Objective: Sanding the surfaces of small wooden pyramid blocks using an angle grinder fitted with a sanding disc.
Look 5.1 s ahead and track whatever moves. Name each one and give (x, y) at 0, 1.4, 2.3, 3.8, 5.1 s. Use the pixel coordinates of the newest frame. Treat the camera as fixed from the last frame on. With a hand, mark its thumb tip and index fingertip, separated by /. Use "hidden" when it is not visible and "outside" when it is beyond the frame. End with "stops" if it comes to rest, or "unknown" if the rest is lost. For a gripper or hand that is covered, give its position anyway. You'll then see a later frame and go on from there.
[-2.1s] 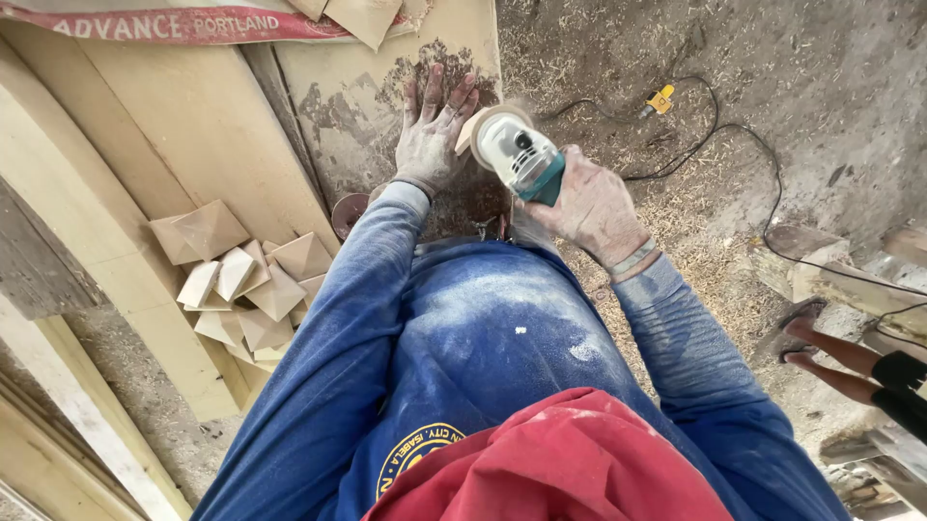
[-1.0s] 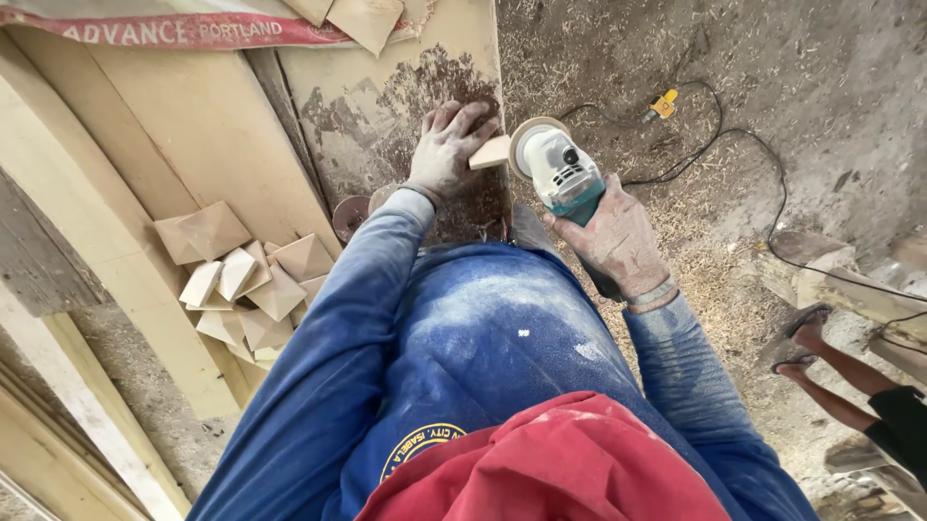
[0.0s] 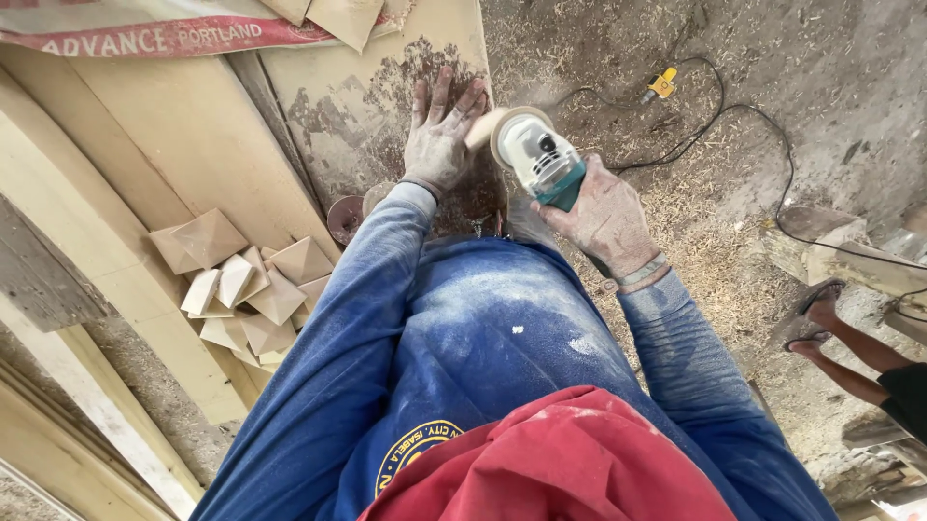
white and teal angle grinder: (546, 165) (522, 179) (597, 159) (558, 169) (552, 166)
left hand: (476, 138)/(485, 94) (486, 149)/(484, 93) (491, 136)/(485, 123) (484, 141)/(490, 97) (479, 134)/(486, 94)
right hand: (535, 209)/(583, 178) (515, 222)/(558, 188) (572, 197)/(620, 169) (540, 209)/(588, 182) (537, 208)/(586, 181)

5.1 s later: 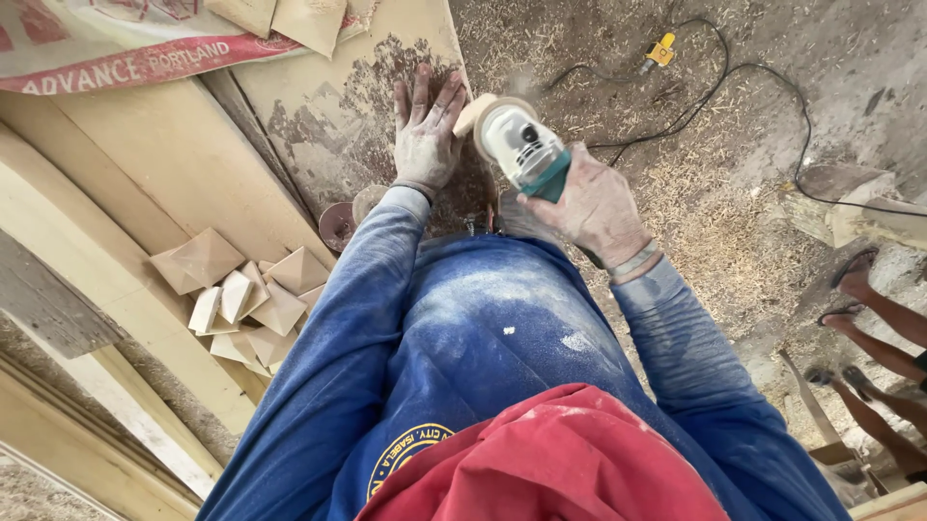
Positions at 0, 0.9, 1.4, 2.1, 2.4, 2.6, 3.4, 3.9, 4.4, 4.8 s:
white and teal angle grinder: (530, 156) (518, 161) (532, 149) (556, 139) (546, 157) (516, 170) (525, 140) (602, 147) (577, 144) (547, 144)
left hand: (461, 128)/(463, 86) (466, 133)/(463, 87) (465, 127)/(466, 86) (463, 125)/(459, 96) (462, 137)/(448, 78) (462, 130)/(460, 89) (464, 129)/(459, 93) (434, 156)/(432, 92) (473, 140)/(463, 81) (478, 147)/(466, 81)
right hand: (518, 202)/(569, 168) (509, 205)/(553, 166) (521, 198)/(569, 169) (542, 184)/(594, 155) (533, 203)/(576, 165) (509, 216)/(553, 180) (517, 189)/(567, 150) (576, 189)/(612, 146) (565, 185)/(593, 146) (541, 182)/(572, 149)

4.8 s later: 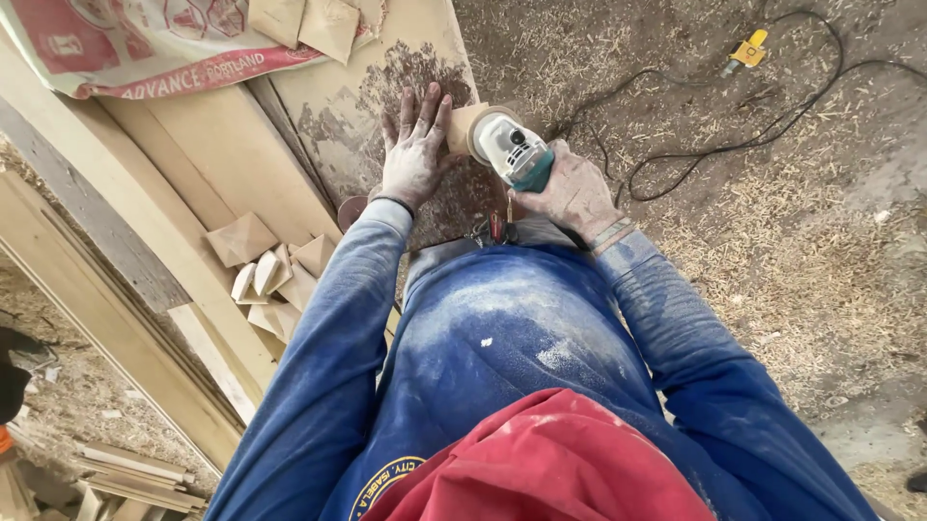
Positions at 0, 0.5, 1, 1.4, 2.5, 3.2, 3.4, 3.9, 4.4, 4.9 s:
white and teal angle grinder: (519, 156) (528, 151) (538, 159) (524, 150) (515, 147) (534, 130) (548, 126) (546, 134) (509, 136) (498, 139)
small wooden pyramid block: (465, 129) (468, 133) (469, 135) (467, 133) (456, 133) (461, 133) (459, 139) (458, 138) (456, 141) (451, 144)
left hand: (462, 159)/(446, 96) (460, 160)/(449, 101) (460, 161)/(449, 102) (458, 162)/(450, 103) (450, 159)/(441, 97) (450, 159)/(444, 98) (439, 151)/(447, 93) (455, 163)/(426, 98) (449, 169)/(431, 110) (451, 167)/(432, 112)
right hand: (511, 195)/(549, 160) (520, 191)/(558, 155) (530, 199)/(566, 162) (520, 192)/(554, 157) (513, 186)/(545, 147) (532, 165)/(559, 132) (535, 164)/(565, 125) (531, 174)/(560, 135) (504, 177)/(535, 139) (499, 180)/(531, 137)

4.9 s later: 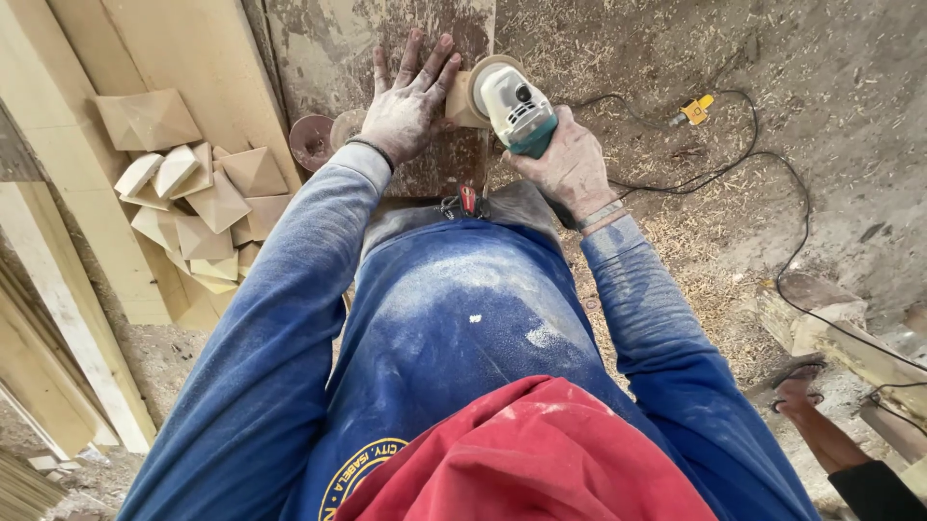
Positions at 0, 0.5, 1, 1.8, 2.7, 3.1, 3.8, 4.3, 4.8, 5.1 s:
white and teal angle grinder: (520, 116) (537, 111) (530, 120) (532, 114) (531, 137) (588, 144) (557, 134) (541, 118) (536, 123) (546, 122)
left hand: (452, 124)/(456, 55) (447, 122)/(455, 53) (449, 122)/(455, 52) (447, 121)/(454, 51) (448, 119)/(454, 48) (440, 86)/(424, 33) (453, 126)/(460, 53) stops
right hand: (507, 159)/(552, 128) (517, 151)/(555, 123) (517, 162)/(558, 126) (520, 155)/(556, 129) (521, 176)/(561, 145) (564, 178)/(601, 151) (533, 172)/(570, 143) (518, 158)/(561, 135) (514, 163)/(557, 138) (523, 159)/(560, 130)

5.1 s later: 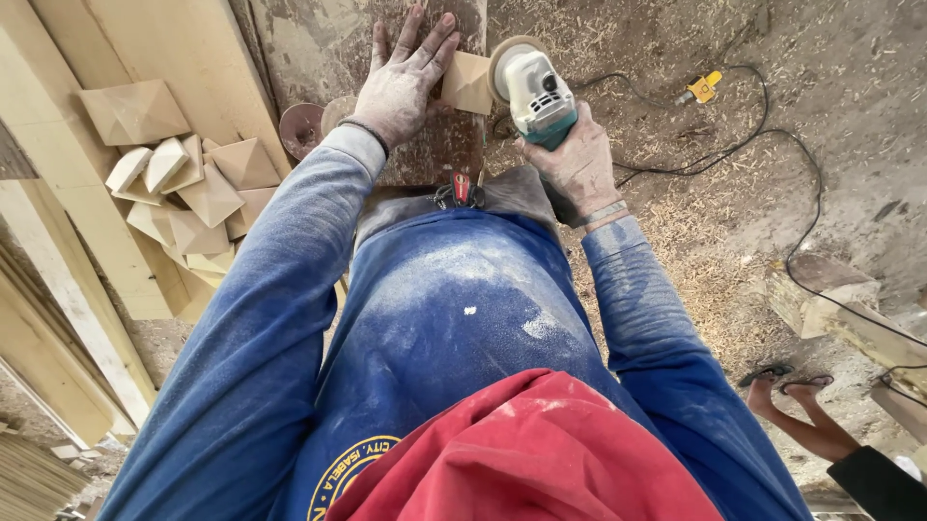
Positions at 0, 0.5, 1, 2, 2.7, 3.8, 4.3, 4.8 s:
white and teal angle grinder: (542, 103) (530, 116) (536, 101) (535, 106) (579, 130) (536, 110) stops
left hand: (444, 107)/(455, 34) (439, 107)/(454, 32) (443, 104)/(455, 30) (447, 104)/(456, 27) (456, 95)/(426, 66) (444, 103)/(459, 35) stops
right hand: (518, 142)/(556, 111) (517, 156)/(556, 124) (519, 143)/(557, 117) (519, 147)/(554, 118) (552, 165)/(589, 138) (512, 150)/(558, 120) (518, 149)/(560, 119) (521, 154)/(562, 127)

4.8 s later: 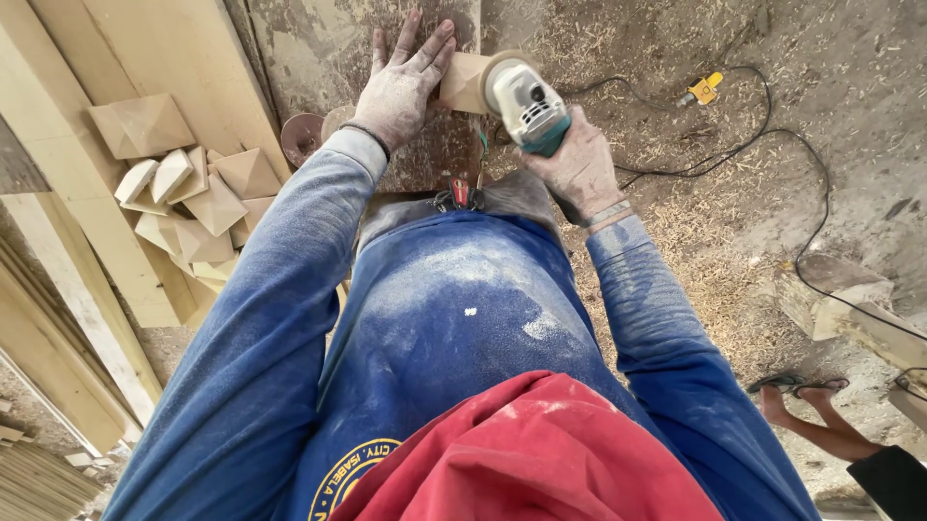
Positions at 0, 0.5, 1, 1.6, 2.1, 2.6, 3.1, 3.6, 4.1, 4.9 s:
white and teal angle grinder: (533, 113) (538, 99) (562, 101) (537, 125) (526, 125) (525, 105) (571, 136) (556, 115) (526, 99) (523, 99)
small wooden pyramid block: (463, 82) (466, 80) (466, 79) (467, 77) (467, 75) (462, 75) (454, 66) (464, 66) (458, 71) (458, 71)
left hand: (438, 106)/(453, 38) (443, 106)/(453, 37) (444, 107)/(451, 35) (444, 105)/(451, 34) (445, 104)/(451, 31) (443, 102)/(450, 30) (402, 59)/(419, 8) (445, 98)/(446, 21) stops
right hand: (516, 155)/(557, 127) (523, 140)/(561, 112) (535, 140)/(575, 113) (521, 165)/(562, 135) (514, 165)/(554, 138) (511, 149)/(550, 122) (546, 172)/(586, 148) (534, 154)/(571, 126) (510, 142)/(547, 112) (512, 142)/(547, 112)

